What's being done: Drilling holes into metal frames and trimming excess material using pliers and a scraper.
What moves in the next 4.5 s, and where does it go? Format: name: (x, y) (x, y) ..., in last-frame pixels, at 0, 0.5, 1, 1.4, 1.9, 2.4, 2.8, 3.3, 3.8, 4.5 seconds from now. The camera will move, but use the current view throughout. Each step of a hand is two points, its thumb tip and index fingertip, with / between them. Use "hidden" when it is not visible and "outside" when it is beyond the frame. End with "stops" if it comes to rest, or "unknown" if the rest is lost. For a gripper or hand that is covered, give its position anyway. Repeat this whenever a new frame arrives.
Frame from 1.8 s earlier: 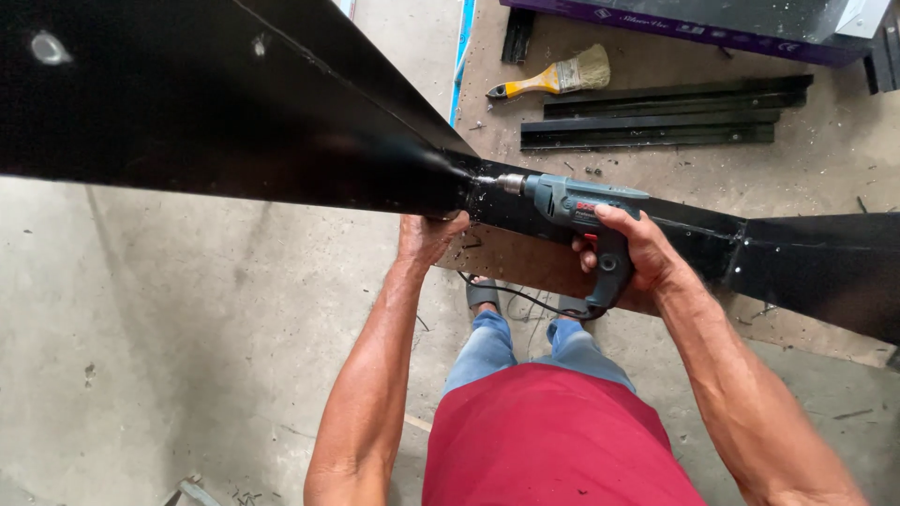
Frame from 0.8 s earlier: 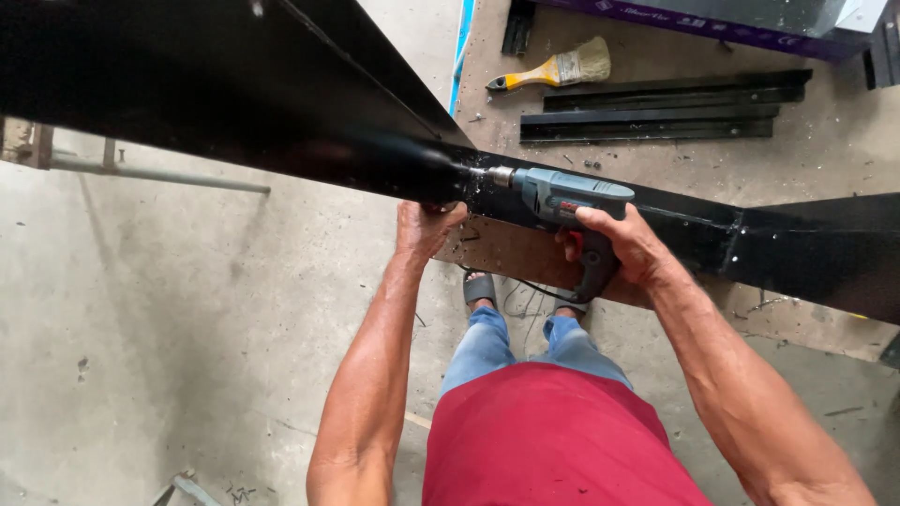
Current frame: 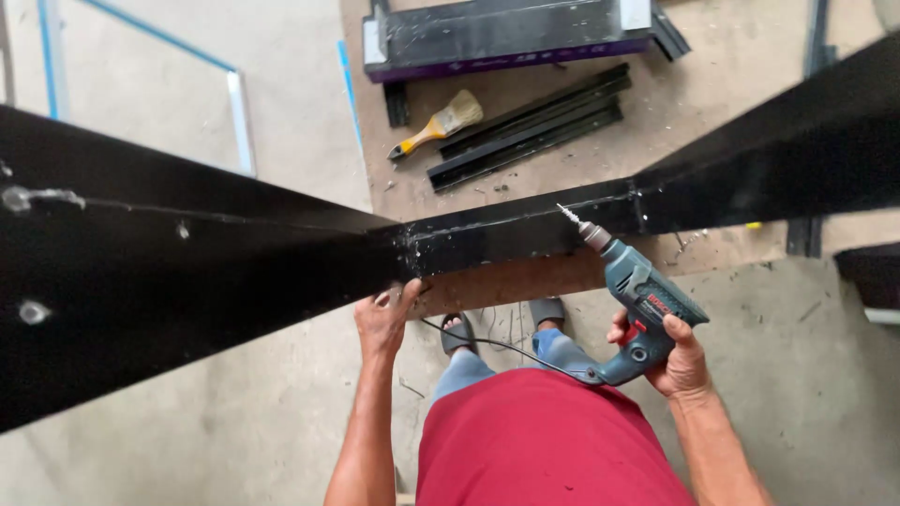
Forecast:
blue-grey electric drill: (644, 298) (666, 396) (680, 414) (709, 406) (692, 400) (544, 241) (520, 214) (524, 222) (576, 320) (612, 368)
black metal tube with wide blue film: (169, 253) (159, 237) (221, 240) (221, 240) (221, 240) (211, 190) outside outside (466, 35) (322, 39)
black metal tube with end brackets: (520, 228) (520, 228) (520, 228) (546, 233) (522, 227) stops
left hand: (418, 288)/(394, 278) (409, 290)/(404, 280) (534, 341)/(529, 301) (570, 266)/(561, 199) (434, 373)/(399, 357) (400, 294)/(379, 259) (335, 242)/(291, 225) (335, 167)/(247, 69) (403, 159)/(357, 68) (358, 76)/(304, 79)
right hand: (669, 319)/(625, 305) (678, 421)/(641, 389) (686, 443)/(657, 404) (713, 437)/(677, 402) (696, 429)/(668, 402) (548, 256)/(535, 240) (523, 220)/(514, 215) (529, 231)/(513, 228) (583, 339)/(559, 317) (619, 394)/(593, 373)

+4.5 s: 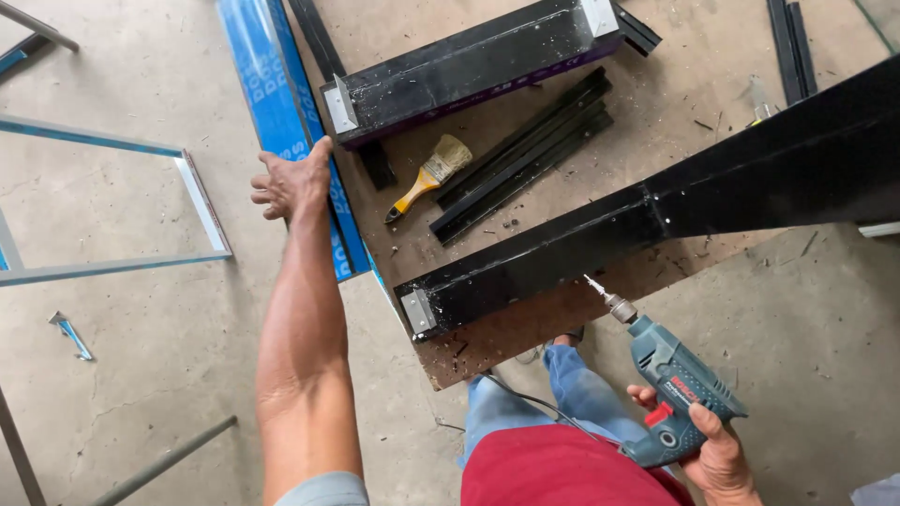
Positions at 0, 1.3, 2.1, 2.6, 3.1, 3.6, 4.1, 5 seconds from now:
blue-grey electric drill: (675, 377) (701, 396) (775, 359) (837, 403) (842, 339) (710, 262) (604, 269) (592, 262)
black metal tube with wide blue film: (284, 119) (437, 169) stops
black metal tube with narrow blue film: (795, 162) (861, 129) (230, 207) (213, 441) (221, 270) (214, 293) (244, 332) (265, 354)
black metal tube with end brackets: (532, 261) (527, 256) (629, 286) (613, 309) (600, 239) (618, 221) (623, 211) (623, 211)
left hand: (327, 143)/(269, 158) (584, 276)/(556, 218) (588, 195)/(491, 225) (547, 253)/(499, 309) (530, 214)/(526, 284) (565, 247)/(555, 286) (468, 289)/(458, 293) (470, 279)/(451, 287)
right hand: (694, 405)/(654, 384) (719, 421)/(677, 395) (803, 381)/(747, 354) (871, 437)/(795, 387) (877, 381)/(799, 350) (738, 278)/(692, 276) (620, 274)/(601, 284) (610, 267)/(590, 279)

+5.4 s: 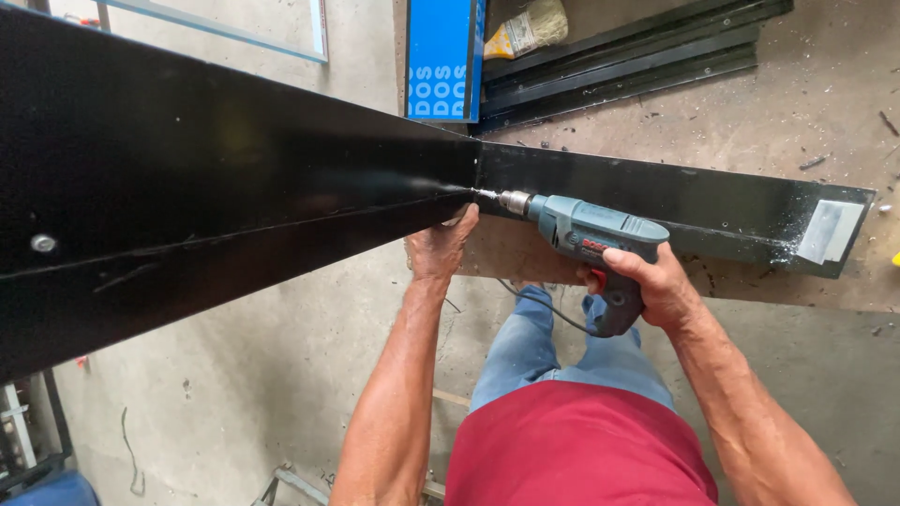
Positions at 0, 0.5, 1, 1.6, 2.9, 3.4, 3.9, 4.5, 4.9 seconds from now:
blue-grey electric drill: (596, 236) (597, 233) (595, 235) (590, 227) (603, 230) (601, 224) (592, 218) (653, 277) (628, 268)
black metal tube with narrow blue film: (204, 183) (210, 178) (210, 172) (208, 167) (218, 196) (224, 191) (224, 188) (185, 144) outside
black metal tube with end brackets: (669, 207) (669, 207) (669, 207) (669, 207) (685, 266) (689, 264) (679, 254) (642, 225) (606, 208)
left hand: (473, 204)/(439, 192) (473, 202)/(436, 187) (476, 199)/(439, 185) (475, 201)/(439, 185) (478, 202)/(470, 213) (465, 212)/(468, 210) (477, 208)/(465, 221) (465, 203)/(455, 208) (461, 180)/(451, 191)
right hand: (603, 253)/(589, 250) (603, 249)/(589, 251) (600, 250)/(585, 253) (596, 239)/(583, 249) (608, 242)/(592, 251) (610, 233)/(593, 246) (593, 228)/(584, 235) (660, 302)/(640, 295) (646, 275)/(623, 277)

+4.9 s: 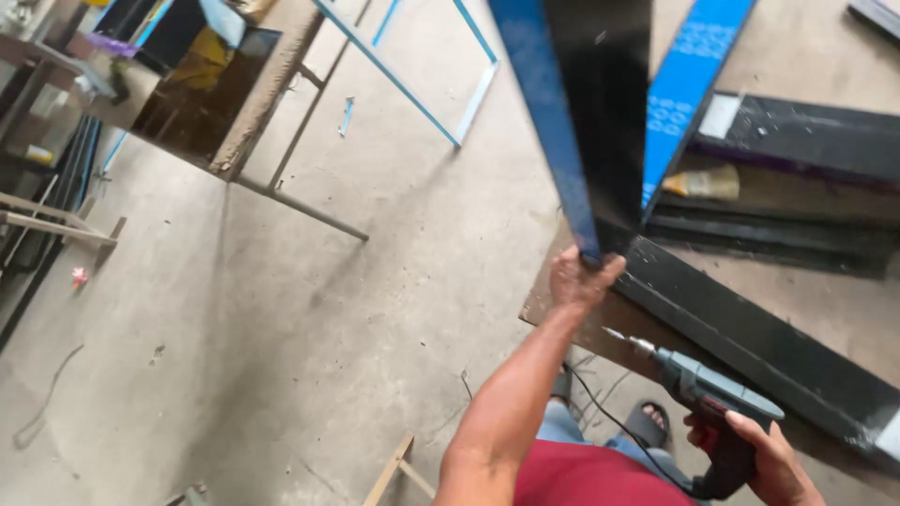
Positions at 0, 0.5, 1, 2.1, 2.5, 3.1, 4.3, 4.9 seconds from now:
blue-grey electric drill: (714, 399) (717, 348) (693, 340) (705, 382) (695, 353) (670, 344) (670, 339) (682, 339)
black metal tube with narrow blue film: (584, 98) (540, 89) (636, 34) (837, 303) outside outside outside outside
left hand: (621, 257)/(598, 264) (617, 245)/(594, 266) (616, 233)/(597, 240) (708, 415)/(686, 354) (668, 343)/(686, 290) (710, 277)/(735, 236) outside outside
right hand: (734, 410)/(703, 408) (734, 358)/(707, 348) (707, 347)/(688, 340) (704, 358)/(700, 369) (683, 353)/(682, 356) (671, 360)/(666, 356) (784, 420)/(780, 423) (707, 370)/(713, 380)

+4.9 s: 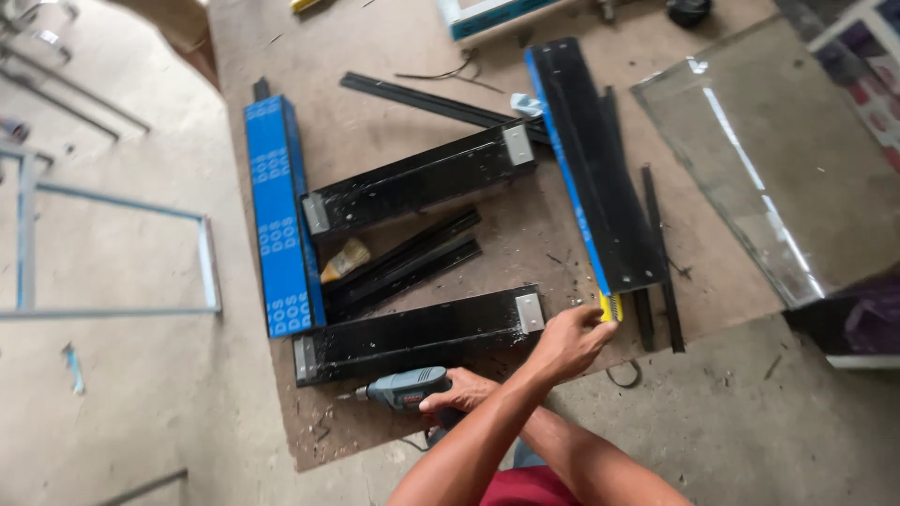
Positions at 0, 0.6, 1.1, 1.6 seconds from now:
blue-grey electric drill: (411, 388) (422, 401) (370, 428) (314, 418)
left hand: (620, 327)/(604, 316) (358, 473)/(375, 468) (340, 483)/(350, 475) outside
right hand: (438, 398)/(454, 396) (430, 419)/(428, 410) (383, 433)/(364, 449) (327, 411)/(319, 434)

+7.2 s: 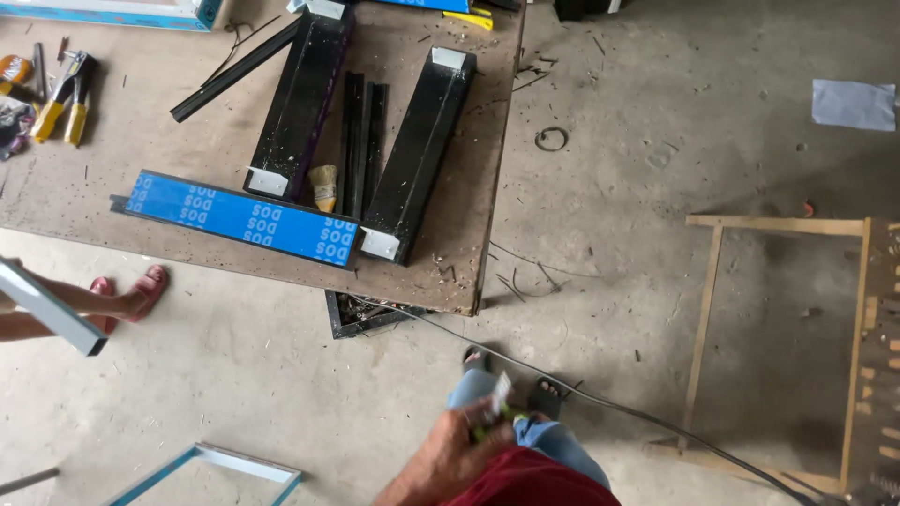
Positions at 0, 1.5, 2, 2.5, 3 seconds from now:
blue-grey electric drill: hidden (617, 156) (604, 164) (601, 172) (612, 175)
green-handled scissors: (498, 408) (497, 232) (510, 252) (503, 239) (508, 232)
left hand: (508, 427)/(520, 393) (515, 220)/(508, 248) (532, 248)/(532, 253) (522, 246)/(528, 244) (524, 235)/(526, 256)
right hand: outside/(875, 390) (652, 159)/(592, 144) (633, 174)/(580, 155) (633, 184)/(579, 159) (646, 194)/(592, 162)

